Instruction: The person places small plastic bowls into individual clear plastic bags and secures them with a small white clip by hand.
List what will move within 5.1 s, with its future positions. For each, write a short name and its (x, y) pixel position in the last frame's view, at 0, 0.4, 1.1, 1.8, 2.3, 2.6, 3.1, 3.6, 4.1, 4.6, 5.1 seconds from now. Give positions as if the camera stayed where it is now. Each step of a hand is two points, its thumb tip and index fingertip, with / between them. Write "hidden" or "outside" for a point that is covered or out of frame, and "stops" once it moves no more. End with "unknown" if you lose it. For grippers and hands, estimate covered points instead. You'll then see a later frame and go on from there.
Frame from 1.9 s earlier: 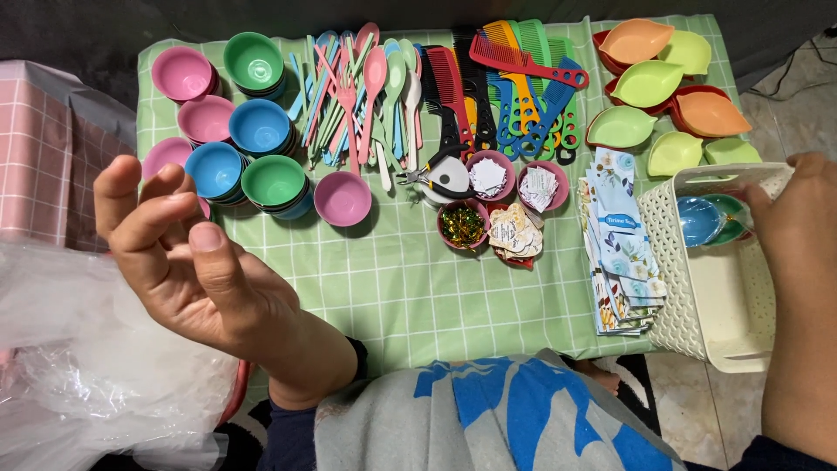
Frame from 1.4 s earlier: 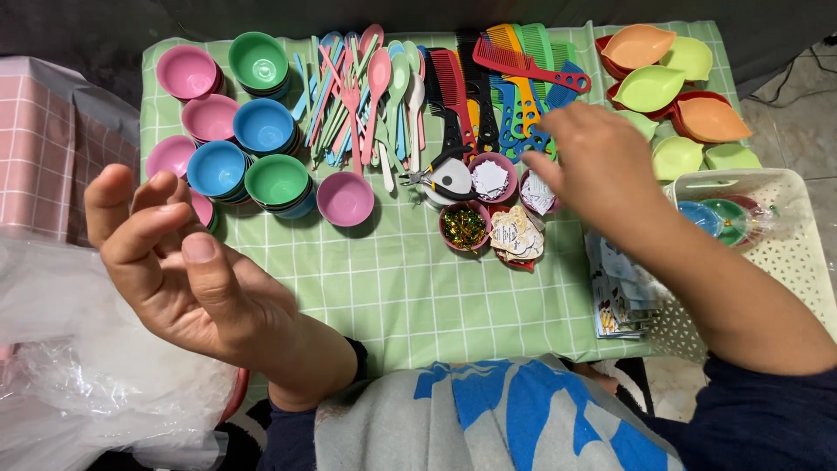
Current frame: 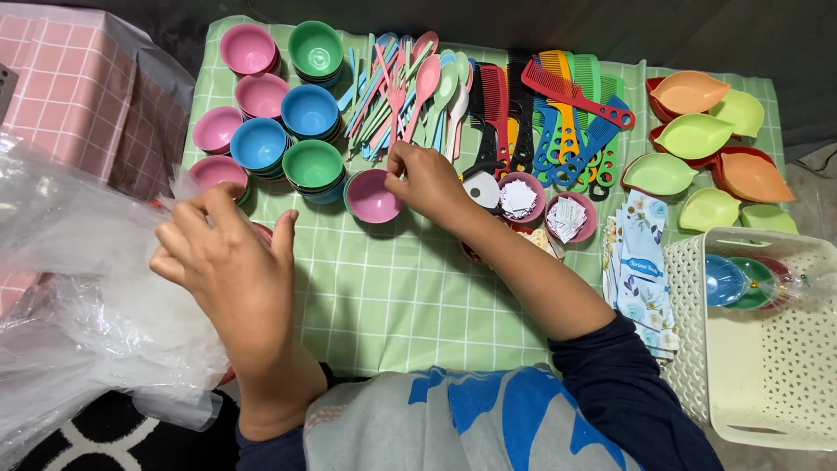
small pink plastic bowl: (374, 196) (381, 199) (387, 199) (389, 203) (389, 200) (440, 161) (496, 217) (470, 203) (472, 217) (471, 233) (472, 231)
clear plastic bag: hidden hidden hidden hidden (205, 262) (233, 228) (418, 221) (424, 144) (429, 160) (453, 185) (458, 190)
left hand: (294, 209)/(232, 205) (202, 243)/(173, 229) (235, 284)/(202, 253) (190, 267)/(193, 274) (187, 288)/(174, 282) (194, 323)/(188, 322) (384, 153)/(382, 158) (384, 105)/(396, 100) (410, 153)/(394, 128) (433, 181)/(436, 163) (439, 189)/(442, 183)
right hand: (393, 179)/(394, 178) (398, 182)/(401, 181) (403, 182)/(404, 182) (405, 186)/(407, 186) (406, 181)/(408, 180) (444, 142)/(436, 133) (481, 179)/(486, 178) (464, 174)/(468, 172) (470, 190)/(470, 187) (469, 201)/(472, 200) (468, 205)/(469, 208)

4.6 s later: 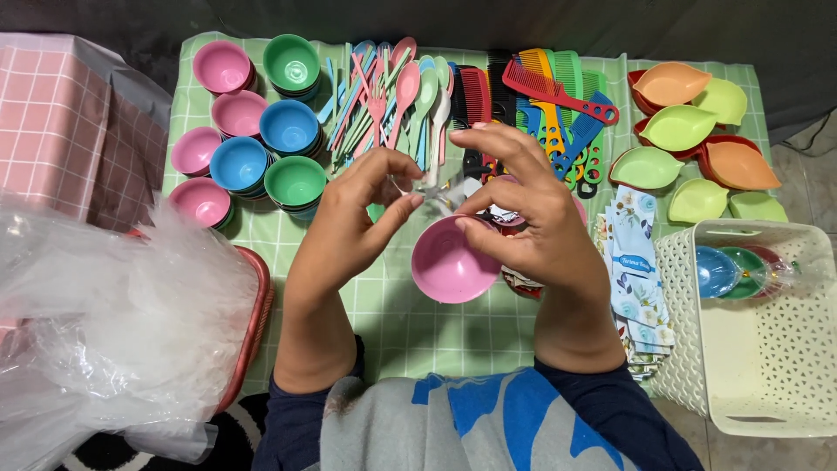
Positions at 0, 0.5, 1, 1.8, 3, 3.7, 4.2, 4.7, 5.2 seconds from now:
small pink plastic bowl: (455, 259) (456, 256) (488, 148) (453, 174) (458, 181) (469, 188) (474, 196) (470, 194) (473, 181)
clear plastic bag: (438, 199) (444, 204) (451, 234) (441, 237) (449, 235) (461, 235) (468, 230) (463, 222) (466, 212)
left hand: (418, 196)/(420, 177) (425, 203)/(427, 197) (426, 207)/(431, 210) (418, 187)/(412, 149) (445, 180)/(449, 137) (447, 152)/(474, 149) (436, 147)/(469, 147) (467, 185)/(484, 170) (451, 174)/(472, 174)
right hand: (455, 215)/(459, 214) (455, 218)/(456, 222) (529, 122)/(536, 124) (486, 150)/(488, 147) (467, 172)/(465, 167) (490, 148)/(472, 145) (495, 158)/(479, 156) (500, 160)/(483, 161) (507, 149)/(487, 149)

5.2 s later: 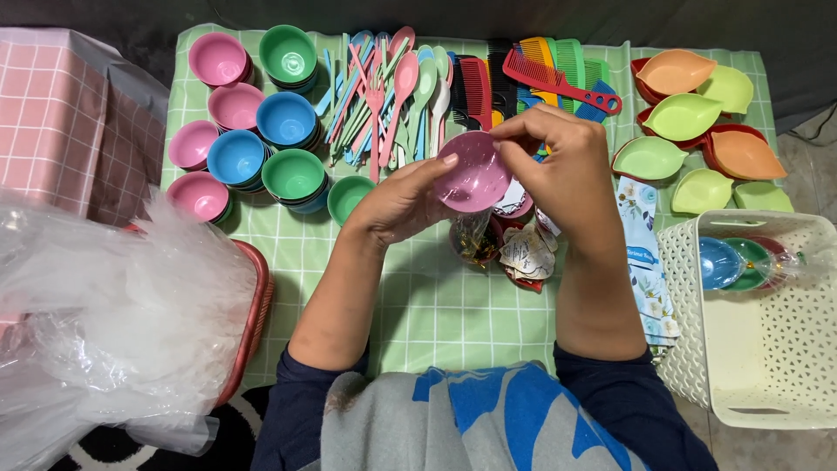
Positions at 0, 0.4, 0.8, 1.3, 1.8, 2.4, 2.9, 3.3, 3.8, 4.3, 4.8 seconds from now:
small pink plastic bowl: (471, 171) (452, 196) (436, 203) (441, 204) (446, 221) (444, 215) (439, 218) (433, 241) (436, 234) (427, 236) (431, 197)
clear plastic bag: (464, 203) (448, 222) (436, 227) (439, 227) (443, 240) (441, 229) (437, 228) (433, 238) (434, 236) (426, 231) (433, 193)
small white paper label: hidden hidden hidden hidden (469, 168) (435, 209) (432, 220) (433, 241) (428, 236) (420, 236) (422, 191)
left hand: (449, 164)/(471, 165) (433, 174)/(457, 180) (396, 173)/(447, 183) (405, 185)/(447, 186) (411, 202)/(449, 199) (411, 196)/(444, 186) (415, 202)/(441, 193) (415, 200)/(444, 192) (408, 191)/(451, 198) (408, 189)/(447, 201) (360, 194)/(419, 174)
right hand: (505, 137)/(485, 137) (496, 158)/(480, 159) (563, 196)/(573, 194) (566, 210)/(572, 196) (497, 165)/(484, 150) (452, 192)/(441, 192) (441, 198)/(446, 198) (437, 215)/(439, 214) (436, 202)/(424, 200) (438, 196)/(430, 185) (462, 174)/(466, 166)

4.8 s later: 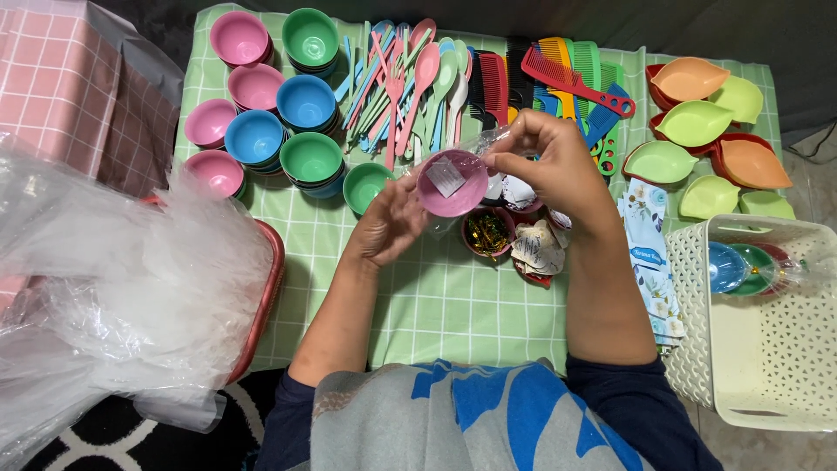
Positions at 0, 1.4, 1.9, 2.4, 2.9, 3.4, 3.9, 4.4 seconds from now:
small pink plastic bowl: (452, 183) (443, 191) (440, 194) (448, 224) (456, 202) (458, 234) stops
clear plastic bag: (455, 179) (451, 187) (451, 188) (458, 208) (460, 189) (464, 215) stops
small white paper label: (445, 177) (438, 196) (437, 200) (444, 220) (454, 198) (454, 231) stops
left hand: (382, 176)/(439, 162) (443, 200)/(440, 162) (422, 194)/(438, 171) (453, 171)/(468, 165) (421, 136)/(450, 137) (458, 176)/(477, 184) (454, 197)/(472, 183) (461, 191)/(466, 186)
right hand: (487, 161)/(492, 153) (466, 170)/(455, 142) (493, 158)/(485, 108) (496, 180)/(475, 128) (507, 139)/(508, 137) (475, 188)/(466, 161) (485, 176)/(468, 182) (478, 178)/(464, 188)

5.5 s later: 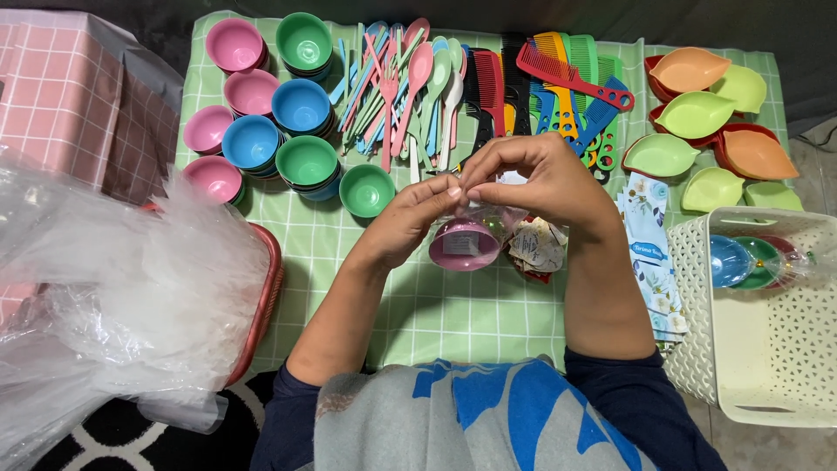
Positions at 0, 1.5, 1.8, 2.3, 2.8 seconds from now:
small pink plastic bowl: (464, 245) (448, 219) (449, 215) (456, 191) (459, 195)
clear plastic bag: (467, 225) (446, 204) (447, 201) (455, 177) (458, 180)
small white paper label: (460, 245) (447, 215) (448, 211) (453, 190) (458, 195)
left hand: (460, 191)/(468, 198) (430, 152)/(436, 154) (436, 166)/(439, 150) (452, 139)/(446, 120) (458, 146)/(451, 138)
right hand: (466, 196)/(465, 190) (444, 165)/(440, 162) (444, 162)/(440, 155) (466, 130)/(453, 120) (471, 134)/(455, 120)

